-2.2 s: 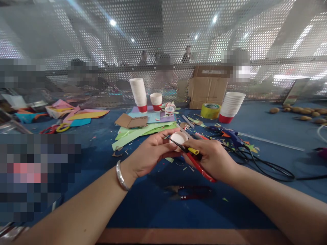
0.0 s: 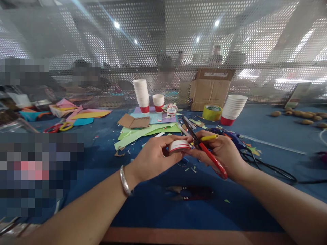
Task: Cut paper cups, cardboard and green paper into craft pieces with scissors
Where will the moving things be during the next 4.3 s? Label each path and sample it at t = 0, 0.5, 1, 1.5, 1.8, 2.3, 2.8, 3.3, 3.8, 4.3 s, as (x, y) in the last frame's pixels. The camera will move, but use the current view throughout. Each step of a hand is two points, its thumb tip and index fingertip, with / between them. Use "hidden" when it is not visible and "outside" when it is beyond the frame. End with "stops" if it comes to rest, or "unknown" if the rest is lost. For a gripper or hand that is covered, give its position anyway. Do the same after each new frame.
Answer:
cut white paper cup base with red stripes: (179, 146) (180, 153) (167, 132) (163, 129) (163, 131) (166, 136) (166, 136) (164, 135) stops
large scissors with red and yellow handles: (204, 146) (205, 145) (203, 148) (199, 152) (200, 153) (201, 156) (202, 156) (201, 155) stops
left hand: (187, 154)/(191, 141) (180, 153)/(188, 140) (171, 144)/(171, 123) (169, 141)/(168, 120) (167, 142)/(169, 121) (165, 147)/(174, 125) (171, 145)/(176, 124) (172, 145)/(169, 126) (167, 144)/(171, 128) (170, 143)/(169, 127)
right hand: (186, 155)/(187, 145) (185, 156)/(186, 146) (186, 159)/(188, 151) (185, 172)/(189, 160) (187, 169)/(190, 164) (181, 165)/(194, 165) (183, 162)/(200, 165) (183, 158)/(197, 164) (181, 161)/(198, 166) (181, 159)/(197, 161)

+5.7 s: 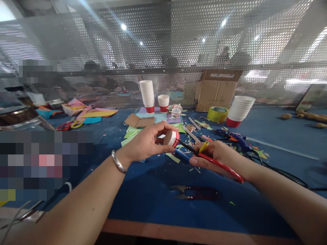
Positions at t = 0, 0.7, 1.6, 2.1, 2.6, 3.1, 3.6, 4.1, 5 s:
cut white paper cup base with red stripes: (172, 139) (170, 141) (171, 141) (177, 149) (182, 152) (179, 167) (180, 167) (181, 167) (176, 145)
left hand: (176, 151)/(178, 133) (173, 154)/(177, 135) (175, 152)/(179, 136) (183, 149)/(186, 149) (194, 157)/(186, 162) (189, 166)/(182, 171) (192, 168)/(185, 170) (191, 168)/(184, 173) (187, 141)/(186, 143)
right hand: (188, 164)/(206, 165) (186, 165)/(205, 167) (191, 164)/(207, 165) (191, 155)/(195, 152) (194, 154)/(193, 152) (187, 168)/(200, 172) (190, 166)/(205, 172) (191, 169)/(197, 170) (191, 155)/(196, 154)

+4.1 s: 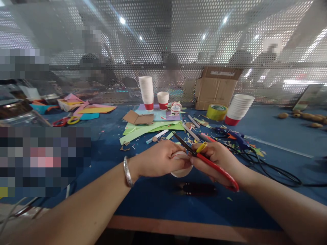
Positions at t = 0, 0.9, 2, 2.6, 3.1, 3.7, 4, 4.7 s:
cut white paper cup base with red stripes: (180, 164) (176, 142) (180, 168) (176, 142) (176, 139) (179, 147) (179, 149) (168, 126)
large scissors with red and yellow handles: (204, 157) (209, 147) (208, 162) (208, 144) (209, 150) (205, 156) stops
left hand: (190, 165)/(183, 169) (187, 138)/(186, 140) (191, 172)/(185, 172) (186, 139)/(185, 139) (186, 139)/(185, 138) (192, 151)/(188, 149) (191, 151)/(183, 152) (174, 130)/(178, 119)
right hand: (190, 166)/(196, 167) (190, 152)/(195, 151) (191, 174)/(195, 171) (192, 157)/(194, 148) (191, 156)/(197, 147) (199, 149)/(199, 150) (202, 148)/(203, 152) (186, 155)/(196, 155)

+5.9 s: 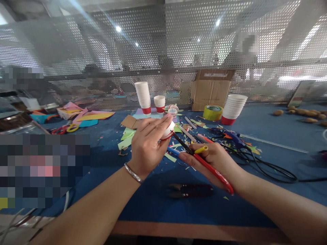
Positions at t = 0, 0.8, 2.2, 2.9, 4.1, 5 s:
cut white paper cup base with red stripes: (167, 130) (166, 131) (165, 134) (167, 143) (173, 151) (174, 149)
large scissors with red and yellow handles: (202, 158) (205, 156) (205, 154) (201, 151) (200, 155) (202, 152)
left hand: (168, 132)/(179, 116) (165, 131)/(177, 123) (171, 137)/(173, 132) (176, 140)/(173, 143) (182, 148)/(184, 154) (181, 138)/(177, 141)
right hand: (179, 157)/(202, 165) (181, 161)/(196, 169) (186, 151)/(199, 155) (191, 149)/(197, 145) (201, 146)/(199, 151) (189, 149)/(195, 150)

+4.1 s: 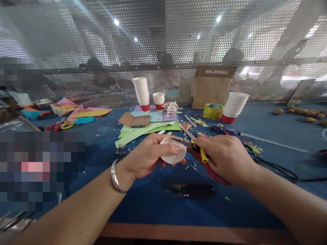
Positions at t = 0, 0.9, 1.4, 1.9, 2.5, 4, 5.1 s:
cut white paper cup base with red stripes: (173, 150) (174, 148) (176, 151) (174, 148) (174, 147) (179, 153) (179, 146)
large scissors with red and yellow handles: (201, 154) (203, 151) (202, 153) (201, 153) (200, 149) (201, 154) (207, 146)
left hand: (183, 147)/(184, 153) (181, 136)/(178, 140) (183, 141)/(178, 143) (184, 140)/(180, 139) (181, 135)/(178, 138) (187, 142)/(176, 140) (184, 141)/(177, 131)
right hand: (203, 145)/(200, 150) (189, 148)/(196, 149) (190, 151)/(196, 149) (188, 153)/(194, 149) (193, 148)/(193, 145) (190, 155)/(195, 152) (192, 145)/(202, 147)

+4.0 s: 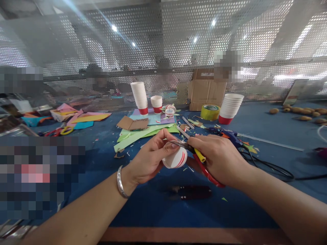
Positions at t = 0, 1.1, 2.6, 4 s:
cut white paper cup base with red stripes: (175, 155) (175, 149) (155, 134) (159, 136)
large scissors with red and yellow handles: (197, 156) (203, 148) (199, 156) (204, 164)
left hand: (182, 144)/(172, 143) (180, 144)/(173, 134) (161, 134)/(152, 134) (164, 137)/(157, 139)
right hand: (186, 157)/(192, 154) (189, 147)/(198, 149) (178, 165)/(183, 164) (177, 173)/(198, 178)

